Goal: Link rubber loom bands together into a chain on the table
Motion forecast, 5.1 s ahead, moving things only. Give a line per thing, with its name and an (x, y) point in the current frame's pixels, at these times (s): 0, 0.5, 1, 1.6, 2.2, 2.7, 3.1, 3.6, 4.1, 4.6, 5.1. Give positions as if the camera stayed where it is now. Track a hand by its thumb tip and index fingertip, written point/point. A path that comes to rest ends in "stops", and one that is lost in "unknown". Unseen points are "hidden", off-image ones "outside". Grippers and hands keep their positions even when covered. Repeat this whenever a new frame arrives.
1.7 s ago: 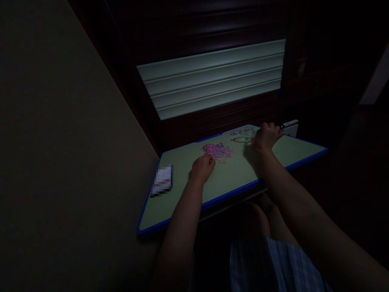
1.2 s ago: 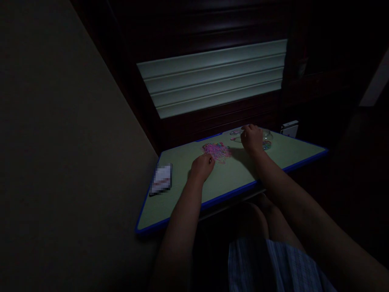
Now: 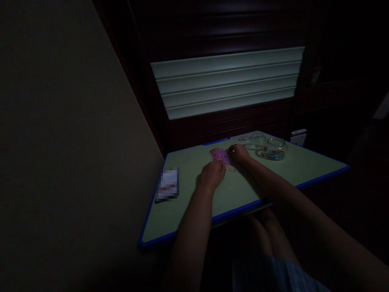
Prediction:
small rubber loom band: hidden hidden (229, 150) (222, 156) stops
left hand: (224, 166)/(223, 169) (224, 166)/(223, 168) (224, 165)/(223, 167) (220, 160)/(221, 163) (223, 159)/(222, 158) (221, 158)/(219, 159) (220, 159)/(218, 159) (217, 161)/(220, 158) (228, 163)/(228, 160) (224, 163)/(227, 159) (223, 164)/(225, 161)
right hand: (230, 152)/(229, 151) (230, 152)/(228, 152) (229, 150)/(229, 151) (226, 154)/(225, 155) (225, 157)/(225, 157) (224, 160)/(224, 160) (224, 158)/(223, 159) (224, 152)/(224, 157) (224, 153)/(223, 157) (225, 158)/(224, 159) (224, 159)/(224, 159)

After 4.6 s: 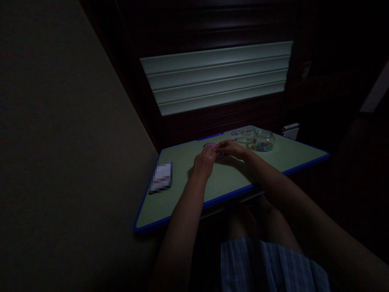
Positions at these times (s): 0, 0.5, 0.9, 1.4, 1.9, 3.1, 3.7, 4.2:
small rubber loom band: (216, 152) (214, 152) (214, 152) (212, 151) (210, 149) stops
left hand: (215, 156)/(218, 152) (214, 157)/(216, 154) (214, 157)/(216, 156) (211, 154)/(212, 153) (209, 148)/(211, 152) (210, 150)/(209, 150) stops
right hand: (216, 152)/(215, 152) (216, 152)/(216, 153) (214, 152)/(215, 152) (213, 149)/(214, 149) (215, 147)/(213, 147) (211, 146)/(209, 147) (211, 149)/(212, 150) (211, 149)/(212, 150)

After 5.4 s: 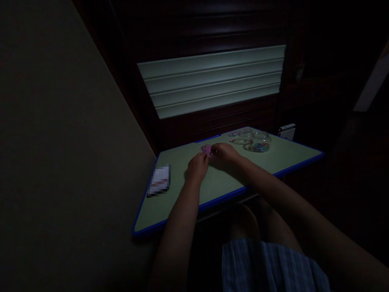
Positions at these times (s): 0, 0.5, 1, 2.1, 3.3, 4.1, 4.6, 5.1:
small rubber loom band: (210, 154) (223, 140) hidden hidden hidden hidden hidden hidden
right hand: (211, 157)/(213, 154) (225, 141)/(225, 142) (248, 129)/(246, 129) (261, 130)/(257, 129) (228, 145)/(225, 143) (219, 151)/(219, 149) (220, 150)/(221, 150) (221, 147)/(220, 146)

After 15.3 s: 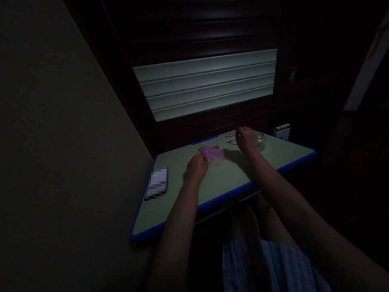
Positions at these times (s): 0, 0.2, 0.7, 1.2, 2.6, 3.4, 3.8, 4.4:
right hand: (240, 133)/(238, 133) (249, 130)/(247, 130) (256, 133)/(254, 131) (254, 133)/(254, 131) (228, 148)/(228, 146) (226, 152)/(226, 152) (227, 150)/(228, 149) (216, 151)/(214, 150)

